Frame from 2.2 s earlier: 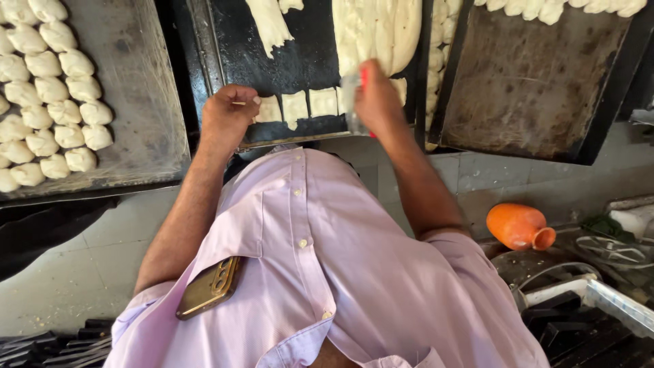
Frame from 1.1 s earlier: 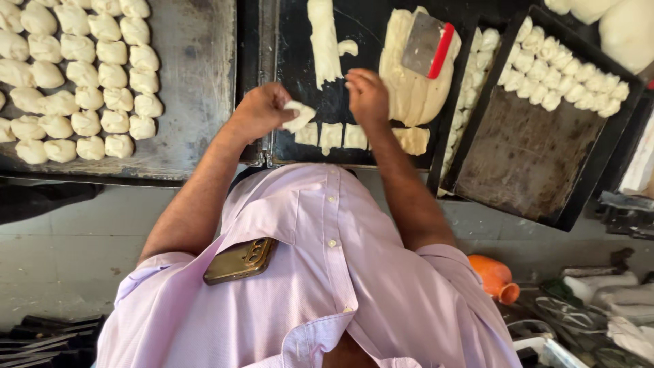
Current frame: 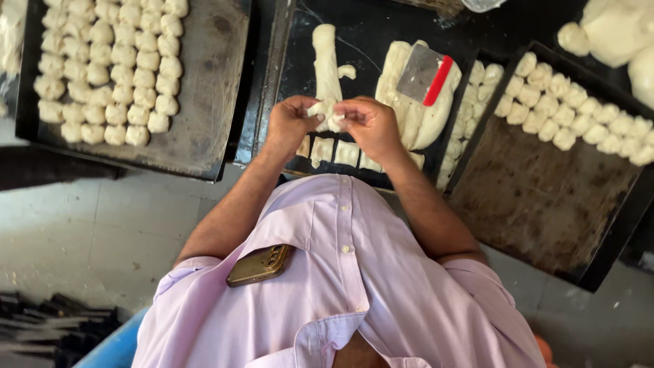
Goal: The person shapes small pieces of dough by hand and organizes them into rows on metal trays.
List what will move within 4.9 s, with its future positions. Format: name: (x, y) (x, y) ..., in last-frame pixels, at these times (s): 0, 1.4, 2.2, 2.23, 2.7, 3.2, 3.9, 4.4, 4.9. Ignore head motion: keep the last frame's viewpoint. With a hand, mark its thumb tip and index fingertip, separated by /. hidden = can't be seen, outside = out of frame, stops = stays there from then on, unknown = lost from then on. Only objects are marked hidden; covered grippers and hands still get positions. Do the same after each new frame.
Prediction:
small dough piece: (327, 114) (313, 106) (347, 116) (348, 116) (419, 143) (638, 172) (576, 144) stops
round dough ball: hidden hidden hidden hidden outside outside outside outside (585, 157)
tiny dough scrap: hidden (350, 159) (367, 103) stops
left hand: (322, 118)/(321, 106) (321, 112)/(313, 112) (340, 119)/(348, 108) (339, 119)/(348, 108) (358, 131)/(371, 122) (347, 127)/(350, 121) (298, 125)/(300, 120) (282, 130)/(283, 125) (304, 143)/(294, 128)
right hand: (338, 121)/(336, 106) (357, 154)/(355, 149) (346, 137)/(348, 124) (346, 137)/(348, 125) (403, 146)/(418, 128) (642, 165)/(642, 170) (424, 1)/outside outside (576, 155)/(593, 155)

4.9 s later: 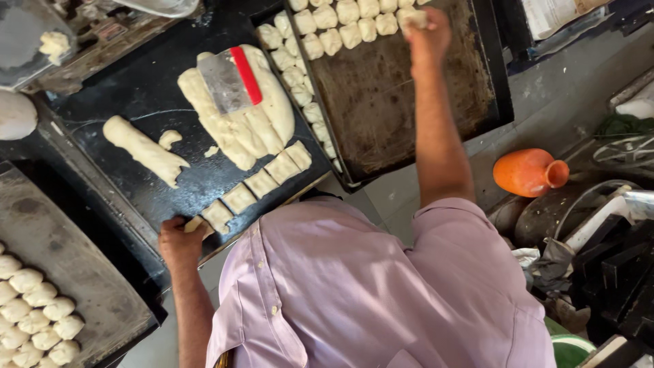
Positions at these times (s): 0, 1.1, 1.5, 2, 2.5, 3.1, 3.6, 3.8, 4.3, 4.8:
small dough piece: (197, 227) (190, 200) (180, 208) (176, 197) (186, 199) (176, 197) (186, 188) (194, 184) (365, 45) (436, 5)
left hand: (204, 223)/(185, 221) (197, 206)/(187, 193) (188, 202)/(180, 195) (188, 197)/(177, 187) (194, 193)/(187, 191) (184, 204)/(159, 186) (187, 187)/(189, 171) (199, 187)/(198, 170) (200, 185)/(197, 179) (212, 193)/(210, 186)
right hand: (407, 22)/(419, 8) (226, 178)/(214, 171) (179, 206)/(175, 192) (190, 186)/(179, 176) (206, 215)/(206, 211) (179, 177)/(186, 173) (203, 201)/(190, 194) (209, 192)/(198, 185) (368, 55)/(381, 33) outside

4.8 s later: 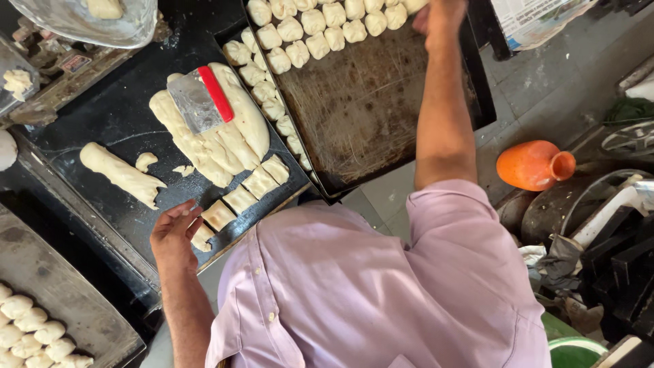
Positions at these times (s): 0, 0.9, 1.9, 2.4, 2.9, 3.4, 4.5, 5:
small dough piece: (416, 4) (391, 15) stops
small dough piece: (201, 237) (134, 226) (140, 205) (157, 207) (174, 201) (167, 204) (191, 197) (390, 33)
left hand: (188, 214)/(186, 206) (132, 230)/(121, 223) (138, 219)/(111, 214) (161, 205)/(148, 202) (167, 208)/(153, 206) (160, 216)/(152, 204) (163, 220)/(157, 210) (161, 225)/(156, 220)
right hand: outside (181, 180)/(164, 175) (159, 206)/(151, 198) (151, 220)/(133, 220) (160, 203)/(154, 193) (151, 215)/(141, 200) (190, 211)/(176, 196) (373, 59)/(393, 39)

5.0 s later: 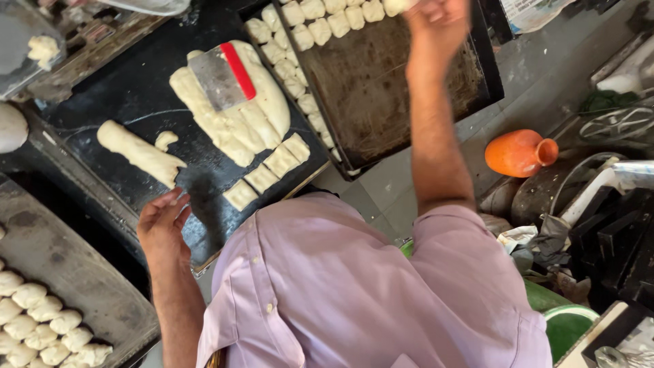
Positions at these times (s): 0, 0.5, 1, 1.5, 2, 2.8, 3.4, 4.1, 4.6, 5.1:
small dough piece: (396, 5) outside outside outside outside outside outside outside outside hidden
small dough piece: (240, 195) (240, 195) (240, 195) (196, 202) (161, 208) (180, 183) (159, 204) (193, 174) (320, 40) (290, 57)
left hand: (175, 202)/(170, 198) (179, 209)/(174, 203) (177, 198)/(173, 192) (191, 211)/(182, 196) (164, 206)/(154, 191) (176, 192)/(170, 192) (162, 217)/(117, 199) (188, 191)/(184, 173) (172, 196)/(169, 190) (185, 192)/(182, 184)

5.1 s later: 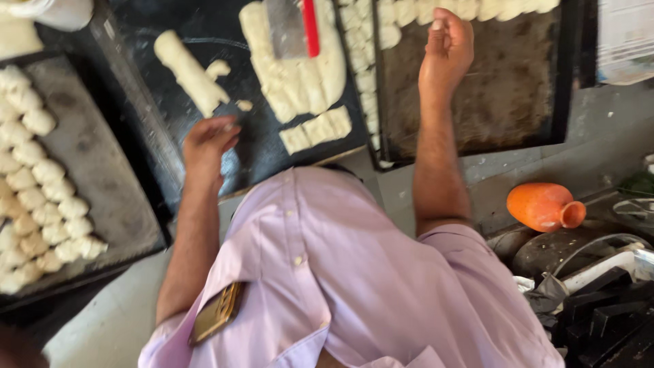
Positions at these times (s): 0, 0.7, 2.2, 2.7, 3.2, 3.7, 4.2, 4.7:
small dough piece: (295, 139) (263, 130) (202, 128) (209, 127) (206, 122) (202, 122) (191, 132) (203, 121)
left hand: (230, 127)/(230, 118) (243, 142)/(244, 128) (191, 135)/(183, 125) (205, 133)/(195, 116) (200, 127)/(198, 110) (200, 138)/(164, 111) (189, 130)/(194, 123) (212, 124)/(205, 106)
right hand: (431, 30)/(431, 20) (260, 125)/(254, 118) (191, 135)/(178, 112) (196, 131)/(190, 111) (204, 142)/(191, 132) (207, 123)/(206, 113) (213, 116)/(211, 124) (204, 135)/(199, 119)

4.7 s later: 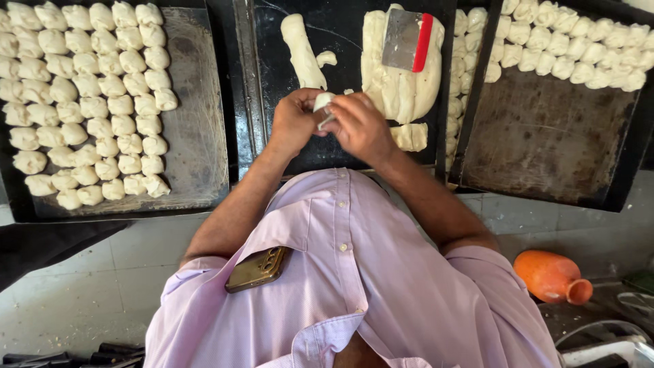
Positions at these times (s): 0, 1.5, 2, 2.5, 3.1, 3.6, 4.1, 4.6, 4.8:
small dough piece: (325, 105) (511, 76) stops
small dough piece: (402, 137) (410, 135) (360, 134) (356, 125) (344, 112) (345, 113) (332, 109) (338, 105) (347, 104)
left hand: (328, 110)/(325, 93) (338, 105)/(340, 98) (347, 135)/(345, 116) (352, 127)/(344, 116) (351, 116)/(352, 102) (332, 118)/(333, 104) (328, 126)/(328, 94) (331, 105)/(335, 91) (338, 105)/(344, 91)
right hand: (327, 117)/(331, 102) (420, 128)/(420, 120) (376, 134)/(375, 127) (351, 119)/(362, 115) (355, 109)/(351, 95) (335, 123)/(346, 117) (346, 100)/(348, 91) (342, 128)/(340, 110) (354, 119)/(351, 109)

